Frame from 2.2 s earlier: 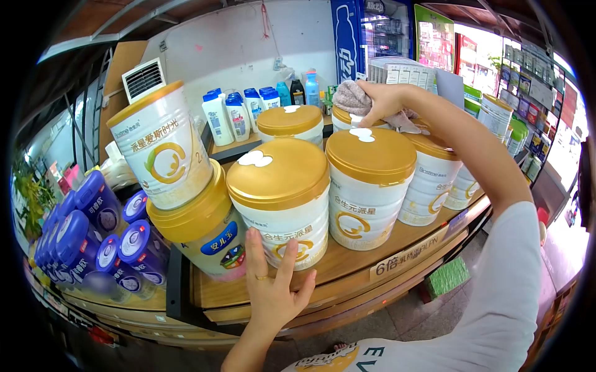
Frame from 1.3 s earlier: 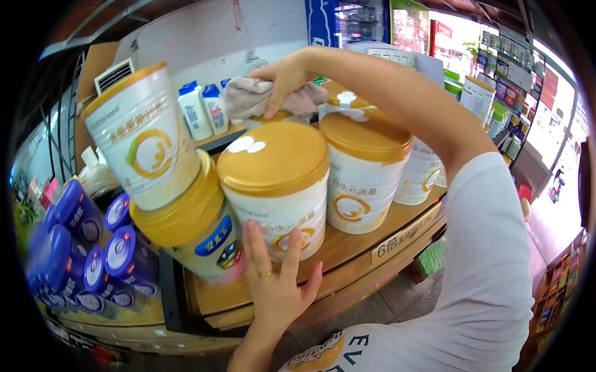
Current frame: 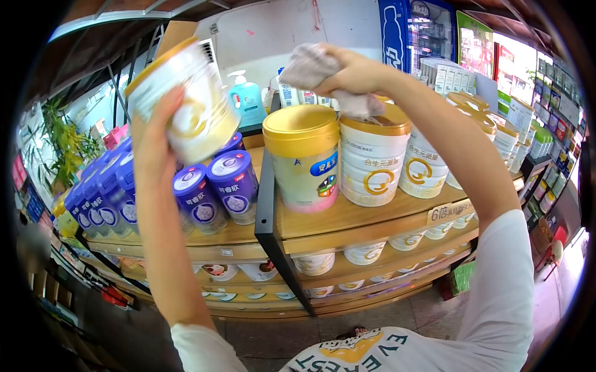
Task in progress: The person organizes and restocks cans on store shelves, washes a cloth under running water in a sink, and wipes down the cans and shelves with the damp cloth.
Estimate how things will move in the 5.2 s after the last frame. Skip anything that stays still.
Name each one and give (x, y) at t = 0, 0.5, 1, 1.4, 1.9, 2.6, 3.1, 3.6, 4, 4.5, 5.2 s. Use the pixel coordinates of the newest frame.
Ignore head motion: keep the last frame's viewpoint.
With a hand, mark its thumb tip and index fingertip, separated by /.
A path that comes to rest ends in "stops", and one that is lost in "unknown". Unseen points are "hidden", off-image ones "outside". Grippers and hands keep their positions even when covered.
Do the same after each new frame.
pinkish-grey cleaning cloth: (317, 73) (287, 141) (298, 89) (259, 131) (309, 176) (368, 298) (465, 282) (452, 313) (448, 332) (442, 323) (436, 317)
small white formula can with gold lid: (184, 102) (161, 224) (169, 273) (171, 281) (179, 309) (340, 307) (377, 284) (383, 80) (377, 83) stops
gold and pink formula can with yellow lid: (304, 158) (304, 158) (304, 158) (304, 158) (304, 158) (304, 158) (304, 158) (304, 158) (306, 161) (303, 163) (271, 184)
left hand: (177, 92)/(174, 78) (150, 256)/(128, 210) (168, 304)/(143, 267) (167, 309)/(145, 273) (174, 338)/(157, 297) (368, 319)/(334, 275) (390, 313)/(371, 261) (412, 71)/(391, 52) (308, 158)/(289, 106) (308, 159)/(280, 121) (249, 151)/(241, 121)
right hand: (316, 89)/(316, 49) (303, 148)/(282, 130) (284, 116)/(295, 80) (273, 148)/(253, 121) (326, 184)/(313, 159) (376, 303)/(381, 283) (467, 296)/(470, 275) (451, 322)/(457, 309) (446, 339)/(454, 330) (440, 329)/(449, 317) (429, 326)/(438, 310)

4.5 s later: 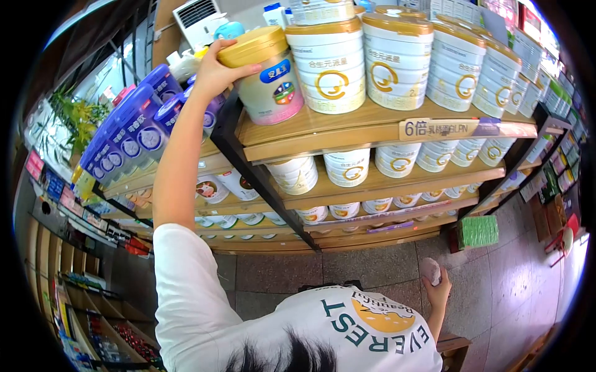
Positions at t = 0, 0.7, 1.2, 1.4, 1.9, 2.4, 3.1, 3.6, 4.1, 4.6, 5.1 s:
pinkish-grey cleaning cloth: (430, 272) (422, 262) (413, 265) (413, 265) (418, 265) (408, 271) (411, 272) (404, 275) (401, 275) (397, 252) (396, 259)
gold and pink formula can with yellow lid: (264, 77) (240, 100) (245, 89) (240, 94) (241, 102) (229, 98) (245, 93) (250, 87) (251, 81) (266, 87) (262, 85)
left hand: (256, 69)/(234, 43) (206, 72)/(204, 51) (218, 57)/(219, 52) (212, 63)/(215, 56) (207, 73)/(213, 61) (193, 77)/(207, 76) (202, 70)/(209, 63) (217, 57)/(227, 55) (228, 62)/(229, 47) (246, 62)/(211, 56) (236, 47)/(218, 51)
right hand: (427, 279)/(440, 266) (413, 270)/(426, 254) (406, 274)/(418, 258) (406, 273)/(418, 259) (411, 272)/(423, 259) (402, 278)/(414, 265) (405, 279)/(415, 267) (400, 283)/(410, 270) (397, 281)/(405, 268) (390, 264)/(395, 243) (394, 268)/(400, 250)

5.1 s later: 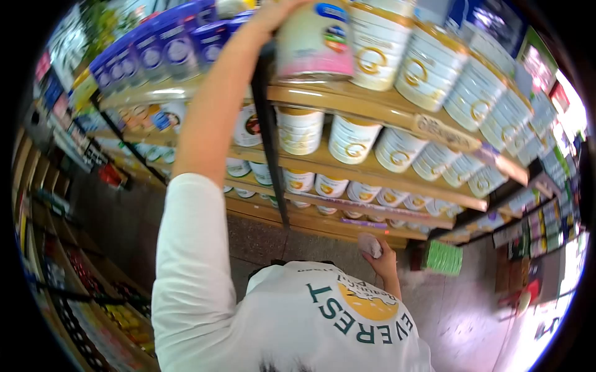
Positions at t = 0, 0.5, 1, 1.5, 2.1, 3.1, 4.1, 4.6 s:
pinkish-grey cleaning cloth: (370, 246) (367, 253) (366, 252) (340, 111) (350, 117) (345, 125) (340, 156) (394, 216)
gold and pink formula can with yellow lid: (315, 37) (305, 34) (301, 37) (301, 33) (321, 52) (325, 57) (307, 32) (304, 44)
left hand: outside outside/(303, 3) outside outside (278, 9)/(325, 8) (280, 12)/(323, 12) (301, 2)/outside (294, 32)/outside
right hand: (365, 254)/(375, 239) (362, 261)/(373, 251) (360, 259)/(371, 246) (334, 127)/(357, 92) (338, 125)/(368, 106) (333, 131)/(364, 114) (331, 170)/(351, 146) (384, 223)/(403, 211)

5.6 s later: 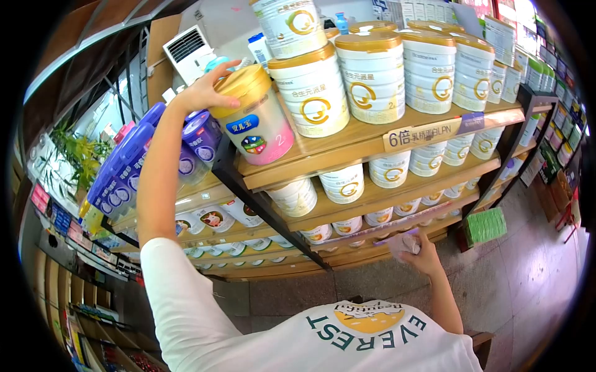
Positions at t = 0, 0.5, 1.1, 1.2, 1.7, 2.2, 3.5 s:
pinkish-grey cleaning cloth: (403, 245) (415, 251) (415, 257) (417, 258) (435, 274) (412, 264) (318, 288)
small white formula can with gold lid: (289, 23) (289, 23) (289, 23) (290, 22) (235, 35) (220, 52) (91, 166)
left hand: (238, 104)/(240, 61) (245, 111)/(235, 69) (265, 41)/(238, 16) (297, 6)/outside (234, 14)/(203, 13) (207, 40)/(189, 30) (140, 358)/(145, 348)
right hand: (402, 257)/(413, 236) (409, 261)/(422, 245) (409, 264)/(423, 249) (410, 269)/(425, 253) (429, 282)/(446, 271) (408, 274)/(423, 259) (317, 295)/(321, 277)

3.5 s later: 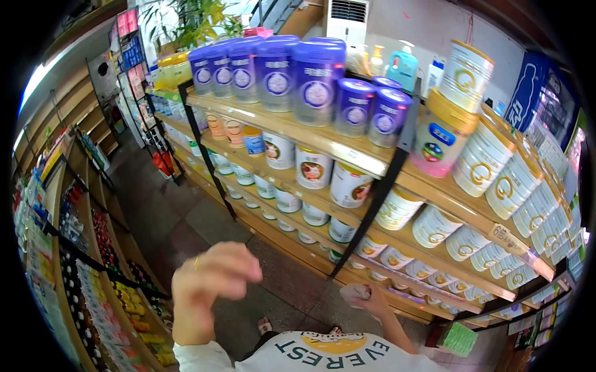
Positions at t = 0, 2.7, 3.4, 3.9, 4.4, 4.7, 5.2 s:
pinkish-grey cleaning cloth: (356, 294) hidden hidden hidden hidden (115, 109) (124, 103)

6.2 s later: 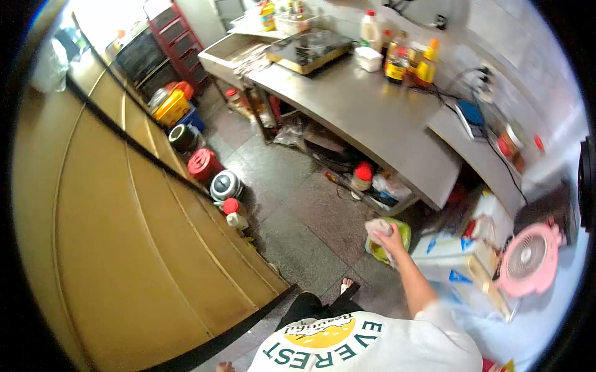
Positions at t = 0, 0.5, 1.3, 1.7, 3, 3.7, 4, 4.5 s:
pinkish-grey cleaning cloth: (378, 230) (269, 136) (249, 40) (249, 44) (265, 50) (255, 45) (260, 47) (258, 41)
left hand: (237, 351)/(231, 350) (246, 290)/(243, 293) (234, 41)/(232, 42) outside (265, 44)/(267, 44) (254, 44)/(258, 43) (258, 46)/(260, 45) (257, 35)/(257, 38)
right hand: (374, 234)/(385, 226) (268, 137)/(274, 133) (257, 32)/(249, 36) (257, 37)/(254, 40) (270, 50)/(272, 54) (262, 40)/(262, 43) (257, 46)/(264, 45) (259, 42)/(264, 39)

